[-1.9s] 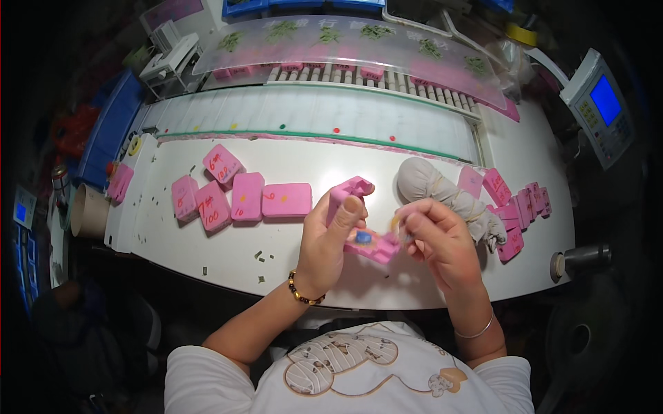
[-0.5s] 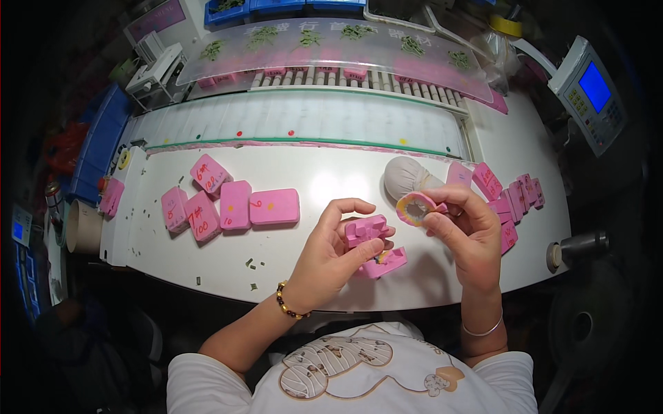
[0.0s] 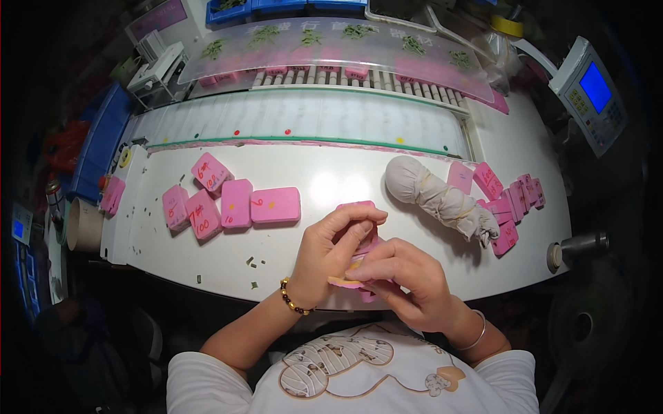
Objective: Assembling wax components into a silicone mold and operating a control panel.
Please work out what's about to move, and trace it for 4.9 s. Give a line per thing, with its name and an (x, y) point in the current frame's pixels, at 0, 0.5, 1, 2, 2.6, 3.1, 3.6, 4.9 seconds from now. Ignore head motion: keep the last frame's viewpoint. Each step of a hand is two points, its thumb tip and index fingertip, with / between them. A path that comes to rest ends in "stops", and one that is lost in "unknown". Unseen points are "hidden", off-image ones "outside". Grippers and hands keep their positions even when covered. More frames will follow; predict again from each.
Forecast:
pink silicone mold: (363, 243) (370, 260) (376, 255) (378, 256) (378, 254) (371, 248) (374, 246) (380, 236)
pink and yellow ring-shaped mold insert: (348, 279) (408, 210) (382, 244) (369, 244) (372, 242) (372, 238) (375, 243) (374, 222)
left hand: (367, 226)/(378, 216) (395, 272)/(385, 220) (395, 266)/(383, 207) (380, 252)/(382, 203) (378, 250)/(376, 196) (362, 219)/(368, 202) (364, 224)/(378, 215) (365, 233)/(362, 192)
right hand: (369, 289)/(351, 276) (426, 214)/(432, 184) (389, 228)/(390, 225) (385, 239)/(394, 233) (385, 224)/(397, 216) (373, 249)/(388, 219) (373, 234)/(388, 225) (396, 217)/(390, 202)

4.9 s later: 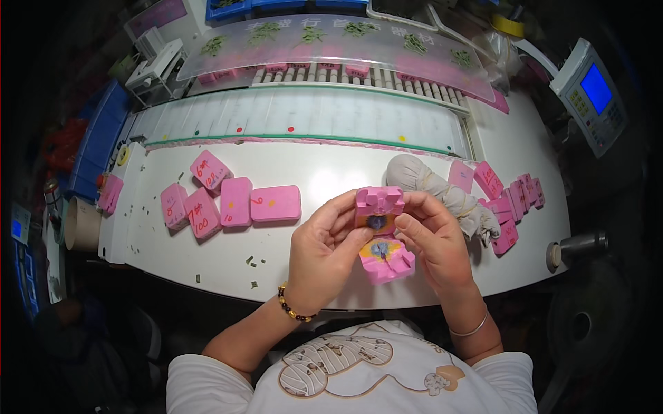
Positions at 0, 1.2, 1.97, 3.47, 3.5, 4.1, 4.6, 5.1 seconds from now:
pink silicone mold: (382, 235) (385, 246) (384, 229) (397, 233) (398, 239) (247, 102) (164, 113) (164, 113)
pink silicone mold marked 6: (276, 203) (276, 203) (276, 203) (276, 203) (276, 203) (276, 203) (297, 202) (364, 225)
left hand: (368, 232)/(364, 191) (375, 237)/(370, 194) (371, 233)/(374, 202) (380, 254)/(384, 219) (378, 256)/(383, 219) (264, 113)/(239, 106) (237, 79)/(240, 80) (341, 233)/(349, 184)
right hand: (399, 216)/(393, 201) (389, 233)/(393, 208) (399, 225)/(395, 207) (397, 255)/(425, 198) (398, 255)/(426, 198) (347, 243)/(342, 185) (314, 220)/(307, 178) (387, 237)/(378, 200)

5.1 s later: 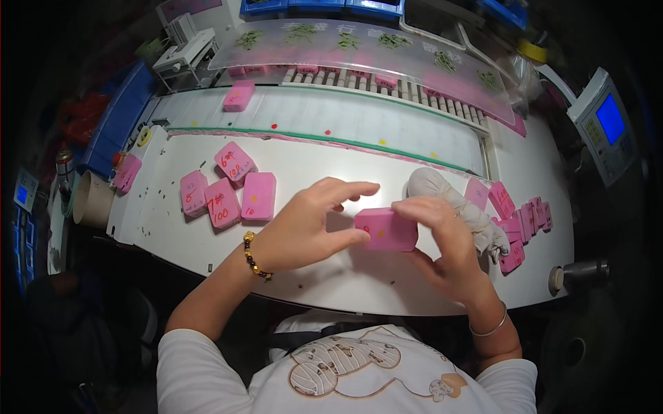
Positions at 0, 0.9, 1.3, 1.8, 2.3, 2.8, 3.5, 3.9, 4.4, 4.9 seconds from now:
pink silicone mold marked 6: (386, 230) (369, 217) (370, 216) (371, 217) (368, 209) (358, 236) (366, 236) (361, 234) (358, 250) (359, 265)
pink and yellow ring-shaped mold insert: hidden hidden hidden hidden (361, 200) (357, 219) (358, 224) (356, 230) (416, 195) (397, 225)
green wax ring: hidden hidden hidden hidden (361, 199) (357, 219) (358, 229) (359, 235) (412, 201) (410, 221)
left hand: (361, 236)/(374, 190) (358, 231)/(364, 210) (348, 212)/(348, 196) (369, 220)/(361, 203) (354, 181)/(359, 185) (335, 158)/(367, 192) (346, 185)/(373, 206) (332, 180)/(356, 199) (373, 182)/(368, 173) (384, 231)/(379, 225)
right hand: (405, 245)/(403, 208) (386, 226)/(383, 213) (385, 231)/(386, 222) (385, 232)/(388, 225) (396, 238)/(400, 231) (371, 297)/(369, 288) (373, 242)/(383, 226) (373, 245)/(379, 239) (412, 200)/(433, 178) (392, 240)/(400, 223)

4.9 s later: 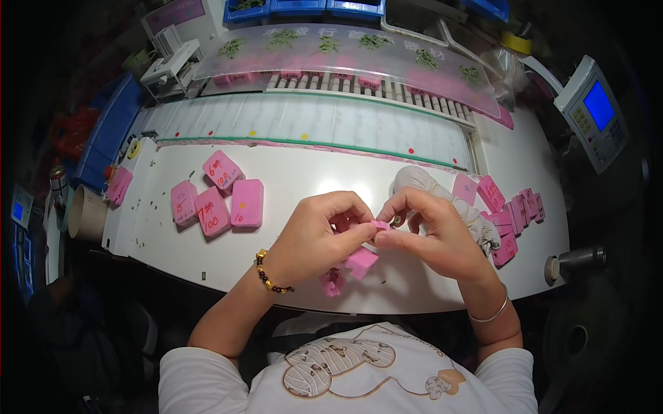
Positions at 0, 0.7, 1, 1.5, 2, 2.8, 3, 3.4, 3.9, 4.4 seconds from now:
pink silicone mold marked 6: (348, 266) (354, 254) (353, 264) (358, 260) (357, 262) (356, 263) (354, 263) (355, 261) (359, 260) (345, 288)
pink and yellow ring-shaped mold insert: (383, 225) (393, 218) (391, 241) (391, 223) (393, 239) (378, 225) (377, 225) (378, 225) (378, 220) (383, 267)
green wax ring: (397, 220) (381, 207) (386, 225) (384, 208) (387, 221) (392, 216) (387, 221) (387, 219) (387, 216) (403, 194)
left hand: (371, 231)/(366, 226) (353, 200)/(357, 206) (361, 206)/(363, 211) (353, 202)/(356, 209) (362, 208)/(364, 213) (367, 209)/(364, 214) (364, 208)/(361, 214) (367, 210)/(364, 214) (365, 211)/(360, 213) (372, 250)/(365, 253)
right hand: (379, 240)/(387, 222) (444, 192)/(440, 184) (421, 199)/(408, 200) (419, 186)/(407, 183) (401, 194)/(388, 196) (380, 227)/(382, 214) (380, 227)/(383, 211) (387, 224)/(383, 213) (391, 218)/(384, 209) (406, 198)/(392, 199)

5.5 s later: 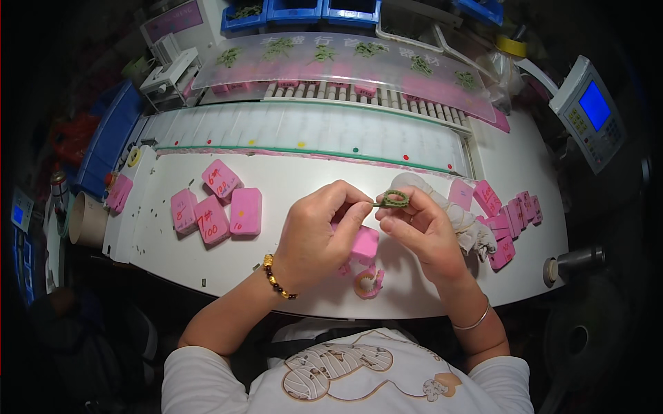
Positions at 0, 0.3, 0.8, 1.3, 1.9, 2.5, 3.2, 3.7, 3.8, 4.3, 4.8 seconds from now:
pink silicone mold marked 6: (359, 246) (371, 256) (367, 278) (346, 269) (338, 210) (402, 118) (370, 214) (336, 227) (343, 228) (350, 226) (315, 219)
green wax ring: (394, 200) (410, 213) (411, 219) (407, 218) (397, 180) hidden hidden hidden hidden hidden hidden
tied white cloth powder bag: (444, 211) (444, 211) (444, 211) (444, 211) (444, 211) (444, 211) (444, 211) (444, 211) (434, 209) (391, 233) (391, 242)
left hand: (365, 210)/(362, 208) (373, 217)/(374, 214) (380, 230)/(377, 230) (375, 224)/(378, 227) (375, 177)/(372, 185) (424, 82)/(422, 83) (354, 184)/(388, 199) (318, 166)/(365, 198) (326, 169)/(372, 198) (330, 169)/(368, 188) (276, 190)/(316, 159)
right hand: (381, 228)/(379, 208) (389, 218)/(388, 208) (393, 228)/(395, 217) (394, 226)/(398, 219) (396, 225)/(391, 201) (398, 247)/(395, 228) (388, 244)/(375, 218) (431, 221)/(421, 184) (435, 215)/(424, 175) (395, 245)/(357, 222) (397, 268)/(365, 234)

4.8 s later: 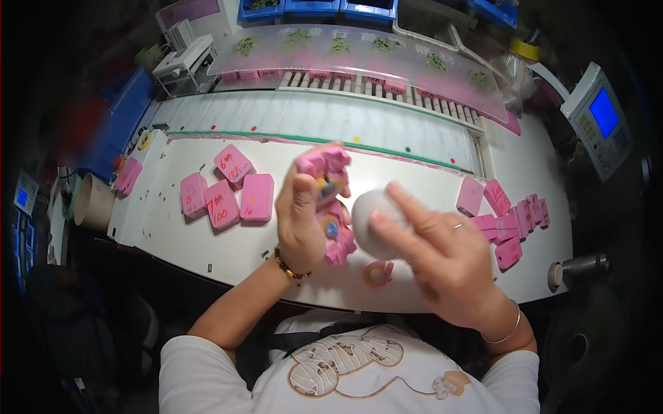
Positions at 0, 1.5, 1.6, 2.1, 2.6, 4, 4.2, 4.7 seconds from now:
pink silicone mold marked 6: (328, 205) (326, 231) (327, 231) (341, 228) (370, 222) (399, 250) (398, 252) (393, 248)
pink and yellow ring-shaped mold insert: (378, 273) (380, 234) (406, 206) (416, 191) (434, 222) (392, 236) stops
tied white cloth powder bag: (404, 231) (446, 220) stops
left hand: (293, 172)/(332, 147) (297, 178)/(340, 209) (294, 177)/(339, 204) (313, 175)/(353, 202) (368, 201)/(376, 198) (407, 278)/(407, 204) (405, 273)/(394, 193) (381, 230)/(385, 210)
right hand: (408, 258)/(379, 220) (392, 248)/(391, 232) (421, 226)/(422, 208) (426, 207)/(421, 190) (446, 195)/(428, 200) (408, 234)/(409, 218) (405, 233)/(408, 221) (402, 239)/(413, 221)

